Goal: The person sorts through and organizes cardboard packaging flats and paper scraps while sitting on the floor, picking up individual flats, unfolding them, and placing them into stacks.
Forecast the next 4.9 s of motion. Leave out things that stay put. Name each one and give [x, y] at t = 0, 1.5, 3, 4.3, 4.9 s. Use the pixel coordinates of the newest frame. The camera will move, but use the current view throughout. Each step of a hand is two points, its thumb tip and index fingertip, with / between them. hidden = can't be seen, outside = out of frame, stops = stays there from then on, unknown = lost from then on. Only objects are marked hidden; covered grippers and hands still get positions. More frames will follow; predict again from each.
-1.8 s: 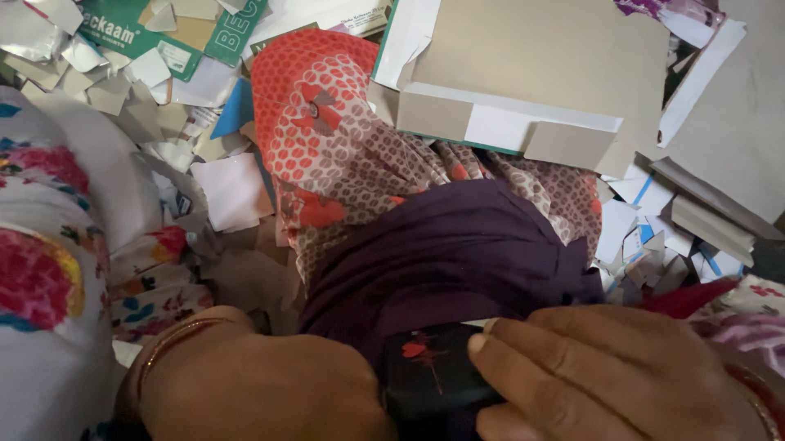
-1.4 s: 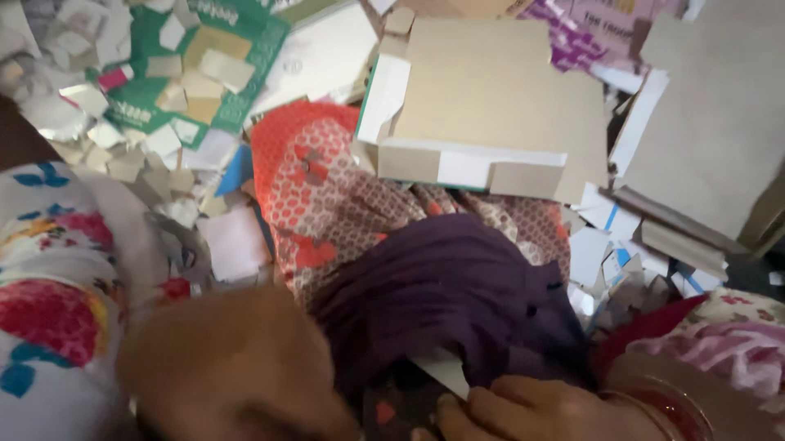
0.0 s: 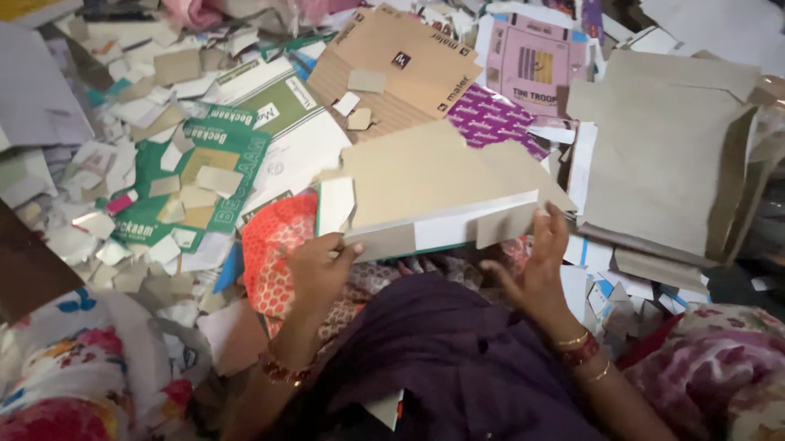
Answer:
green Beckaam carton flat with plain brown inside: [435, 190] [423, 220] [398, 222] [434, 229] [432, 224]
left hand: [361, 244]/[343, 253] [314, 253]/[303, 268] [450, 273]/[433, 277] [409, 270]/[411, 288] [412, 307]/[433, 291]
right hand: [483, 263]/[531, 210] [551, 262]/[543, 251] [481, 312]/[473, 307] [459, 304]/[459, 266] [443, 323]/[425, 276]

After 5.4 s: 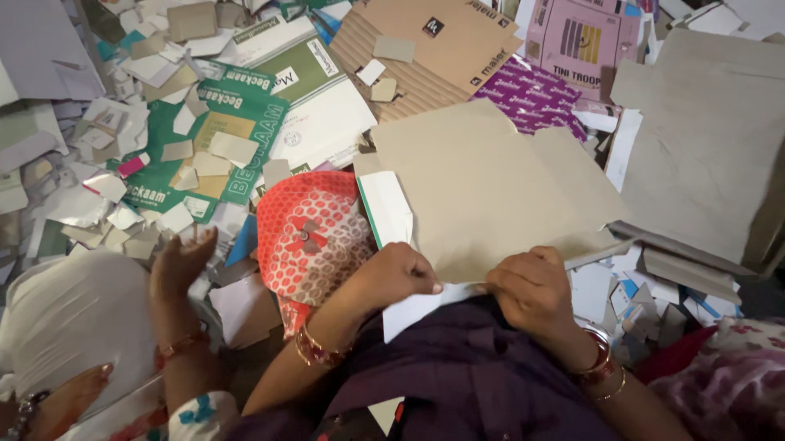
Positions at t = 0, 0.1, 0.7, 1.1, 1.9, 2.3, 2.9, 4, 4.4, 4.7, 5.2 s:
green Beckaam carton flat with plain brown inside: [485, 196] [483, 194] [498, 199] [499, 221] [489, 202] [492, 186] [528, 207] [523, 222] [519, 206] [515, 200] [510, 185]
white rectangular cardboard flap: [408, 314] [406, 308] [328, 212] [312, 219] stops
small white cardboard tab with green edge: hidden hidden hidden hidden hidden hidden hidden [473, 284] [449, 269] [462, 265] hidden
left hand: [436, 289]/[431, 284] [435, 284]/[434, 279] [311, 199]/[308, 197] [407, 209]/[401, 186] [406, 280]/[412, 270] [438, 279]/[453, 271] [454, 268]/[472, 251] [478, 271]/[476, 269] [461, 247]/[461, 249] [466, 252]/[464, 250] [489, 285]/[485, 251]
right hand: [487, 281]/[490, 281] [490, 280]/[492, 280] [537, 286]/[537, 281] [576, 324]/[582, 310] [607, 261]/[609, 237] [526, 294]/[508, 277] [578, 270]/[576, 251] [488, 295]/[497, 282] [490, 287]/[497, 287] [498, 284]/[501, 281] [518, 287]/[516, 282]

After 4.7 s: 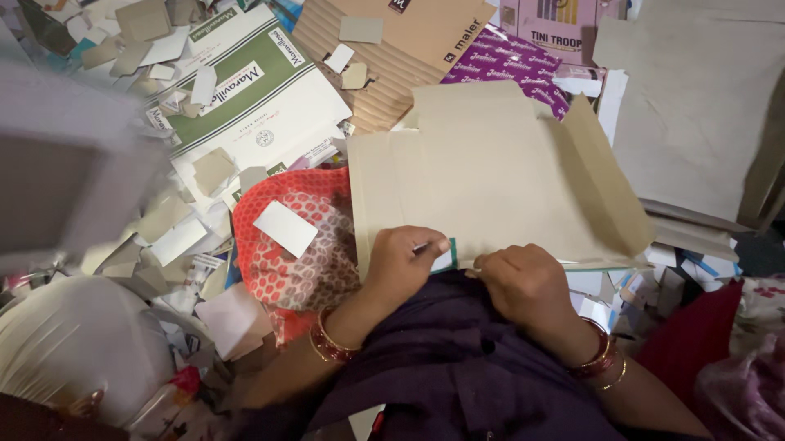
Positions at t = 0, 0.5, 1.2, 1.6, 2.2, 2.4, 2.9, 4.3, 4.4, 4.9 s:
green Beckaam carton flat with plain brown inside: [491, 184] [481, 171] [504, 184] [501, 197] [496, 211] [470, 194] [457, 170] [496, 176] [497, 179] [517, 161]
small grey-beige cardboard tab: hidden hidden hidden hidden hidden hidden hidden [393, 245] [387, 264] [408, 281]
left hand: [446, 241]/[445, 240] [464, 279]/[458, 245] [457, 265]/[474, 256] [444, 263]/[467, 260] [388, 224]/[398, 227] [356, 220]/[368, 220] [341, 226]/[349, 222] [375, 243]/[379, 216] [375, 256]/[392, 231] [401, 269]/[416, 249]
right hand: [480, 271]/[482, 269] [500, 274]/[498, 268] [495, 274]/[493, 272] [477, 279]/[478, 272] [574, 338]/[567, 320] [647, 293]/[645, 285] [540, 297]/[534, 256] [621, 268]/[619, 250] [598, 269]/[596, 260] [474, 281]/[449, 247]

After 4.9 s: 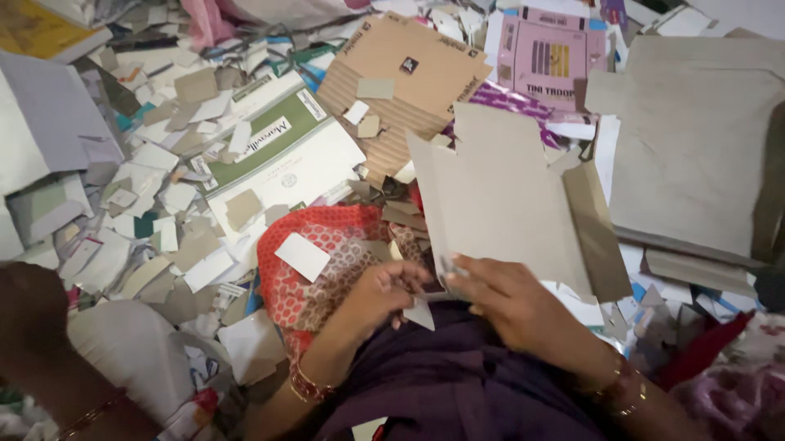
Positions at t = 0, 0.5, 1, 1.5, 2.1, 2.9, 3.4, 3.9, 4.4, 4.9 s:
green Beckaam carton flat with plain brown inside: [515, 202] [519, 215] [517, 204] [506, 213] [454, 230] [542, 191] [510, 188] [473, 212] [497, 217] [485, 220]
small grey-beige cardboard tab: [420, 314] [392, 258] [407, 279] [342, 303] [253, 336] stops
small green and white cardboard scrap: hidden hidden hidden hidden hidden hidden hidden [409, 262] [417, 278] [425, 292]
left hand: [413, 303]/[427, 285] [422, 289]/[417, 290] [404, 267]/[408, 267] [353, 241]/[336, 214] [367, 277]/[378, 253] [354, 225]/[313, 182] [369, 241]/[371, 197] [409, 262]/[418, 249] [438, 290]/[434, 278] [423, 274]/[429, 278]
right hand: [481, 313]/[456, 279] [443, 289]/[443, 287] [453, 266]/[446, 270] [435, 321]/[433, 316] [500, 324]/[495, 292] [742, 252]/[735, 240] [660, 208]/[665, 207] [517, 298]/[509, 254] [505, 282]/[479, 269] [481, 289]/[471, 279]

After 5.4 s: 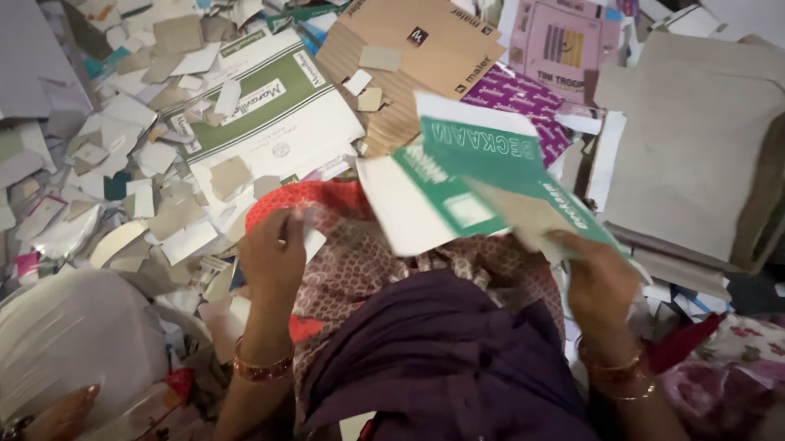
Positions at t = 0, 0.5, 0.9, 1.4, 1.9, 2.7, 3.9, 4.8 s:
green Beckaam carton flat with plain brown inside: [491, 184] [666, 163] [501, 147] [426, 193] [442, 198] [458, 195] [533, 96] [468, 148]
small green and white cardboard scrap: [307, 228] [288, 198] stops
left hand: [300, 214]/[300, 215] [380, 216]/[352, 165] [385, 205]/[393, 194] [327, 219]/[371, 217] [375, 246]/[397, 241] [380, 281]/[401, 237] [403, 232]/[378, 187] [391, 218]/[384, 198]
right hand: [573, 245]/[565, 236] outside [582, 197]/[610, 178] [551, 224]/[543, 204] [556, 235]/[571, 209] [478, 304]/[460, 275] [630, 245]/[632, 228] [534, 259]/[522, 236]

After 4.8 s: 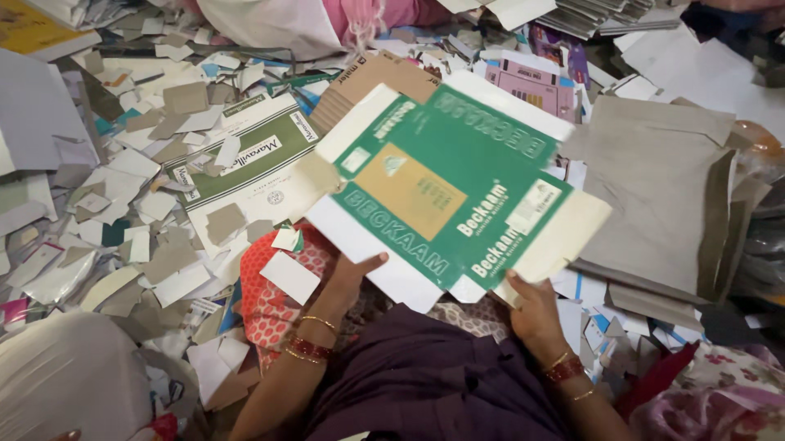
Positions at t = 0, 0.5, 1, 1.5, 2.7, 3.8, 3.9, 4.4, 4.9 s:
green Beckaam carton flat with plain brown inside: [448, 190] [438, 207] [452, 198] [446, 205] [589, 90] [489, 111] stops
left hand: [381, 255]/[374, 237] [379, 268]/[374, 246] [377, 269]/[373, 249] [367, 255]/[362, 239] [368, 265]/[375, 254] [373, 270]/[381, 258] [374, 270]/[382, 257] [382, 264]/[386, 252] [327, 258]/[333, 243]
right hand: [516, 291]/[502, 269] [514, 277]/[519, 257] [513, 277]/[512, 260] [514, 280]/[512, 264] [591, 133]/[593, 128] [514, 181]/[526, 167] [513, 186]/[534, 168] [513, 240]/[515, 224] [466, 262]/[469, 234]

